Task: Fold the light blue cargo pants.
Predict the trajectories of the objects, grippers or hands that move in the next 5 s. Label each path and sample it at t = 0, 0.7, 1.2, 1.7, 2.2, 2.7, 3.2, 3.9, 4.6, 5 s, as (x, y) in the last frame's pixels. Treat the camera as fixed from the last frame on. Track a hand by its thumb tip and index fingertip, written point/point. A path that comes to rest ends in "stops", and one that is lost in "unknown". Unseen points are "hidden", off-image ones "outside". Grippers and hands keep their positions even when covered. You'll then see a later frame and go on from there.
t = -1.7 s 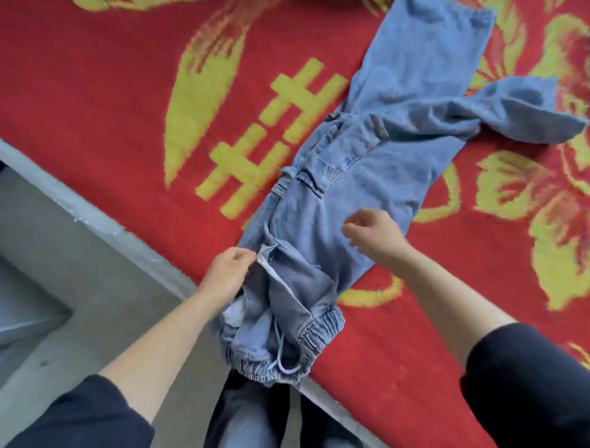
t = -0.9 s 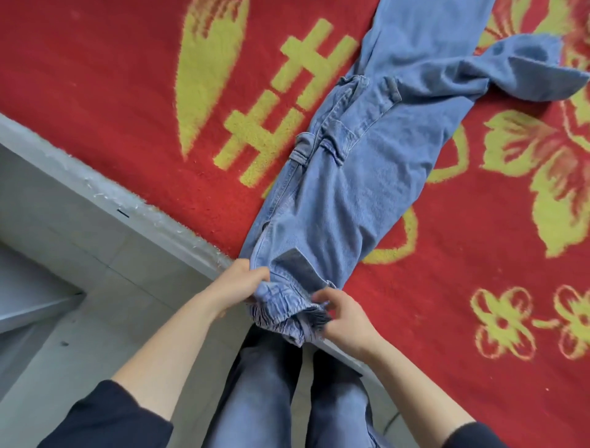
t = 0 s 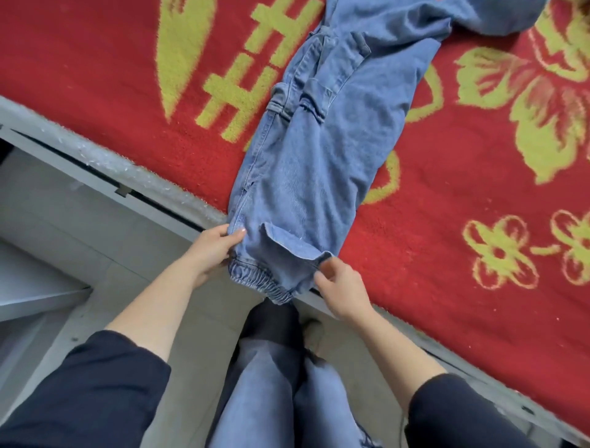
light blue cargo pants: (336, 120) (337, 92) (337, 60) (362, 82) (379, 32) (377, 43) (365, 57) (352, 64) (339, 97) (333, 114)
left hand: (244, 234)/(249, 237) (268, 193)/(262, 199) (279, 126)/(269, 127) (334, 63)/(324, 27) (353, 38)/outside (352, 51)/(337, 28) (341, 52)/(323, 39) (316, 60)/(299, 56) (268, 160)/(253, 142) (258, 225)/(256, 222)
right hand: (319, 274)/(319, 273) (285, 125)/(301, 135) (326, 79)/(325, 90) (444, 6)/(448, 37) outside outside outside outside (322, 196)/(357, 178) (320, 264)/(320, 271)

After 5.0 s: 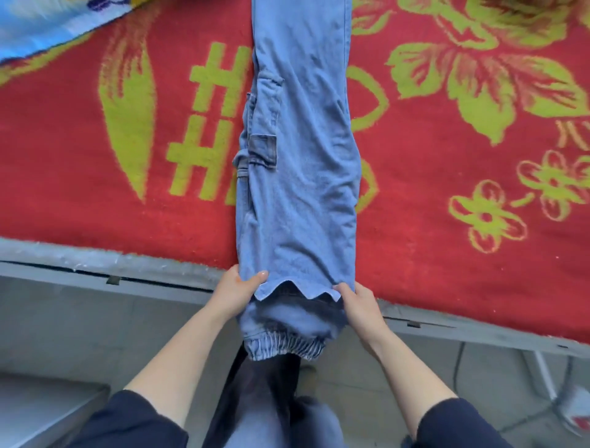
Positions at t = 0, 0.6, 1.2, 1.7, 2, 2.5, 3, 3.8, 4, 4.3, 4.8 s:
light blue cargo pants: (300, 148) (317, 200) (310, 97) (304, 83) (303, 87) (300, 76) (302, 86) (317, 169) (323, 166) (319, 143) (317, 167)
left hand: (265, 273)/(262, 270) (266, 271)/(277, 262) (256, 22)/(272, 45) (299, 116)/(292, 78) (269, 160)/(241, 145) (244, 150)/(236, 161) (286, 191)/(286, 128) (282, 219)/(285, 215) (278, 186)/(283, 189) (280, 94)/(283, 97) (304, 116)/(289, 112)
right hand: (336, 288)/(340, 295) (393, 279)/(388, 261) (353, 50)/(357, 50) (321, 116)/(327, 83) (346, 154)/(367, 153) (374, 150)/(376, 162) (324, 189)/(324, 136) (348, 220)/(354, 222) (351, 192)/(357, 195) (340, 102)/(346, 101) (323, 126)/(324, 116)

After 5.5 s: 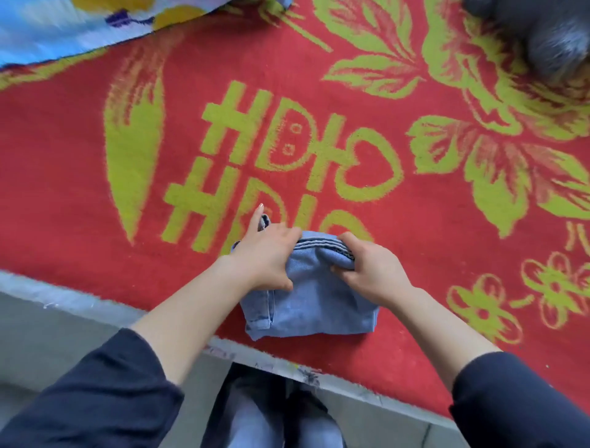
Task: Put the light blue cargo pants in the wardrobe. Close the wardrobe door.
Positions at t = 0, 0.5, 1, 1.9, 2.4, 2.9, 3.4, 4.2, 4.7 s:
light blue cargo pants: (313, 288) outside outside outside outside outside outside stops
left hand: (292, 281)/(290, 247) outside outside outside outside outside outside unknown
right hand: (334, 267)/(342, 253) outside outside outside outside outside outside unknown

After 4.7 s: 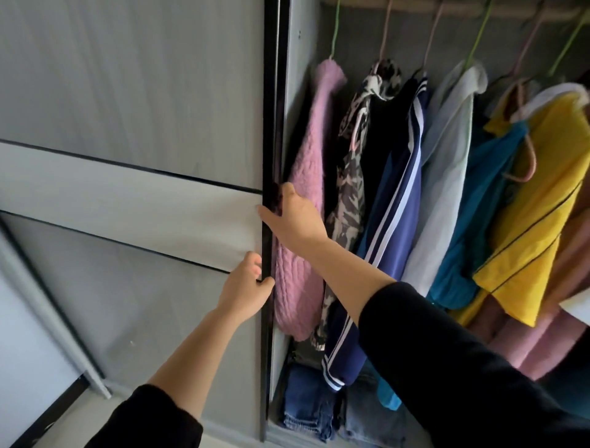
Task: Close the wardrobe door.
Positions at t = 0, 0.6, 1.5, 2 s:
gray sliding wardrobe door: (138, 203) (188, 190) outside outside
left hand: (268, 278)/(262, 265) (284, 290)/(278, 276) (462, 305)/(484, 232) outside
right hand: (260, 204)/(281, 195) (281, 200)/(295, 201) (580, 268)/outside outside

